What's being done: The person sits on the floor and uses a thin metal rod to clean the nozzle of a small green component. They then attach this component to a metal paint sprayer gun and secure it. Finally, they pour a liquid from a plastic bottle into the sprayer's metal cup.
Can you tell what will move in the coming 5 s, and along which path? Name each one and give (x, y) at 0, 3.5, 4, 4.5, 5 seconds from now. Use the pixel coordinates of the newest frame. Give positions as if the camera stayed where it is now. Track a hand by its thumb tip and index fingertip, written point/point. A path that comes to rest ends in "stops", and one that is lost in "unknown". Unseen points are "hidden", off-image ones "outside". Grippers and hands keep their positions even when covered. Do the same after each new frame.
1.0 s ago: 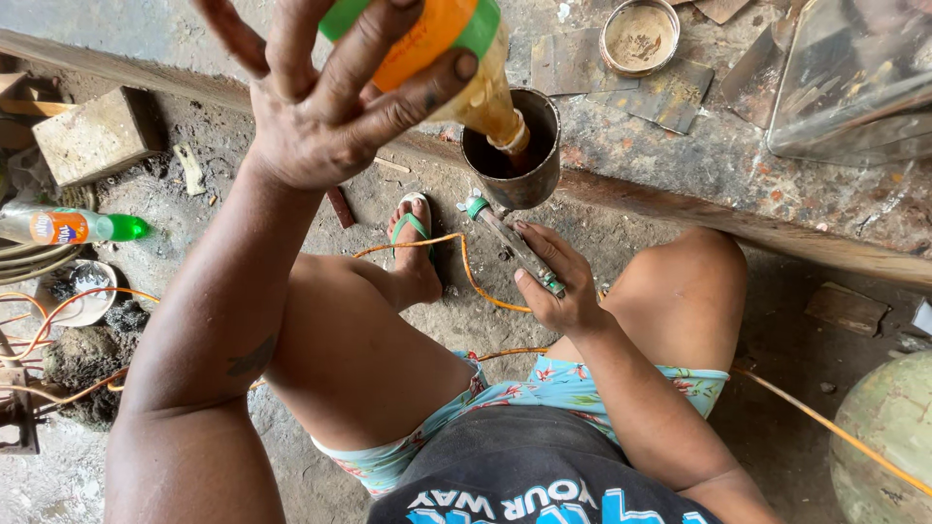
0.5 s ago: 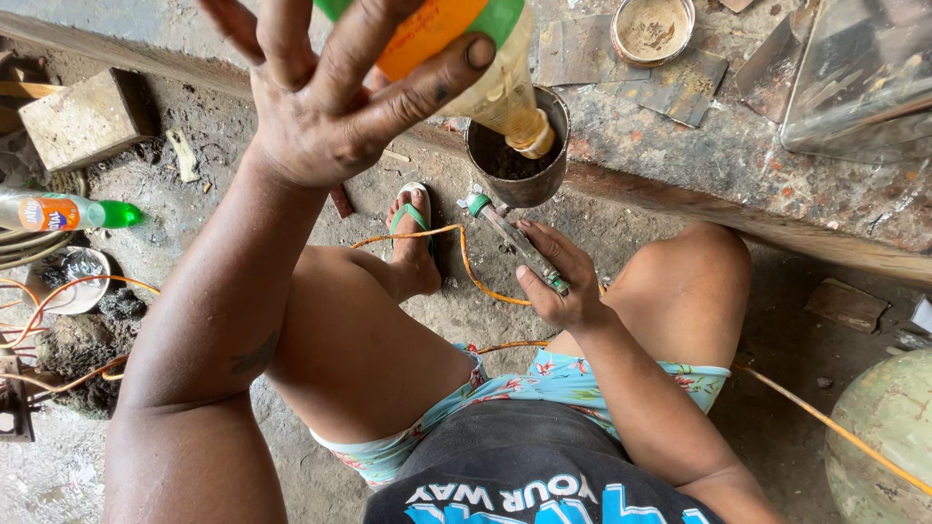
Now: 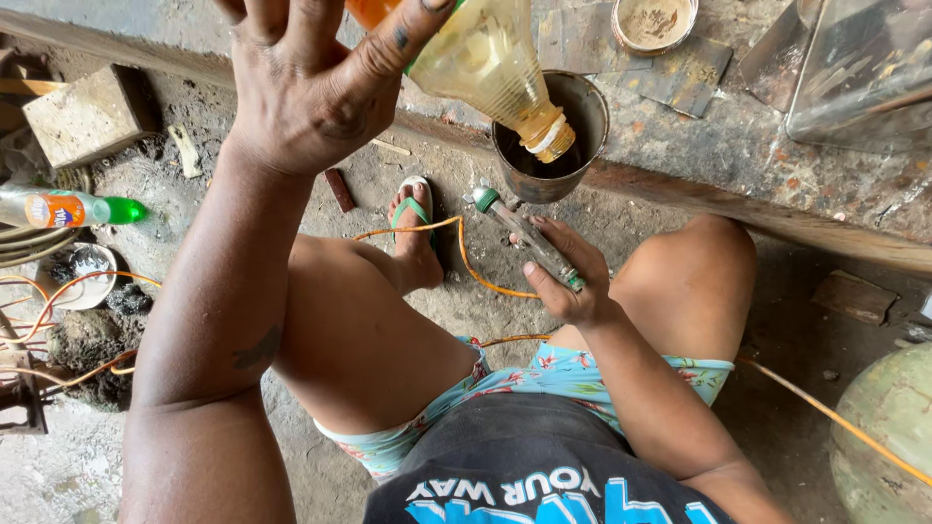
metal paint spray gun with cup: (539, 186) (535, 201) (555, 201) (532, 139) (490, 66)
clear bottle with orange and green label: (466, 51) hidden outside stops
right hand: (531, 267)/(534, 223) (541, 281)/(534, 234) (547, 288)/(534, 235) (552, 264)/(527, 200) (543, 232)/(492, 125)

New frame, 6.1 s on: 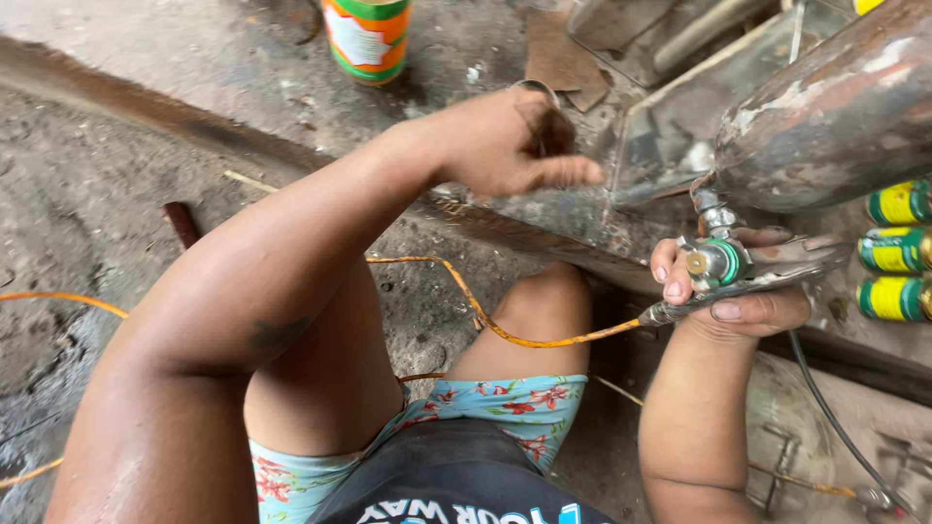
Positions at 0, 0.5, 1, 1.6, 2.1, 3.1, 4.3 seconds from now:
metal paint spray gun with cup: (779, 189) (833, 238) (816, 252) (805, 268) (785, 259) (614, 336) (527, 279)
round metal cup lid: (536, 93) (536, 93) (536, 93) (536, 93) (536, 93) (535, 105) (514, 124)
left hand: (569, 186)/(542, 181) (715, 316)/(652, 279) (688, 319)/(635, 280) (684, 333)/(635, 288) (667, 323)/(626, 288) (567, 154)/(578, 104) (469, 165)/(492, 135)
right hand: (735, 319)/(773, 240) (760, 352)/(820, 279) (757, 359)/(805, 289) (761, 367)/(799, 303) (735, 351)/(742, 295) (582, 357)/(598, 349) (518, 318)/(525, 301)

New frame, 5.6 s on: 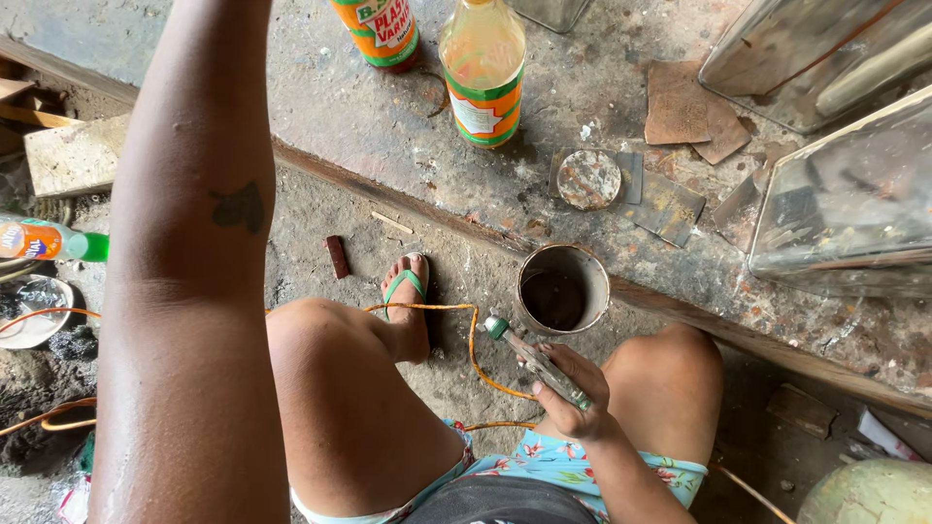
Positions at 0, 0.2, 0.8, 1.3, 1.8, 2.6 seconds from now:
metal paint spray gun with cup: (553, 317) (552, 307) (504, 300) (449, 255) (445, 283) (465, 306)
varnish bottle with orange and green label: (379, 29) (379, 29) (379, 29) (276, 97) (203, 134) (226, 175)
left hand: (422, 197)/(431, 166) (427, 155)/(439, 124) unknown
right hand: (541, 386)/(544, 350) (533, 367)/(540, 347) (523, 378)/(520, 339) (489, 337)/(476, 295) (488, 359)/(473, 322) (503, 377)/(493, 348)

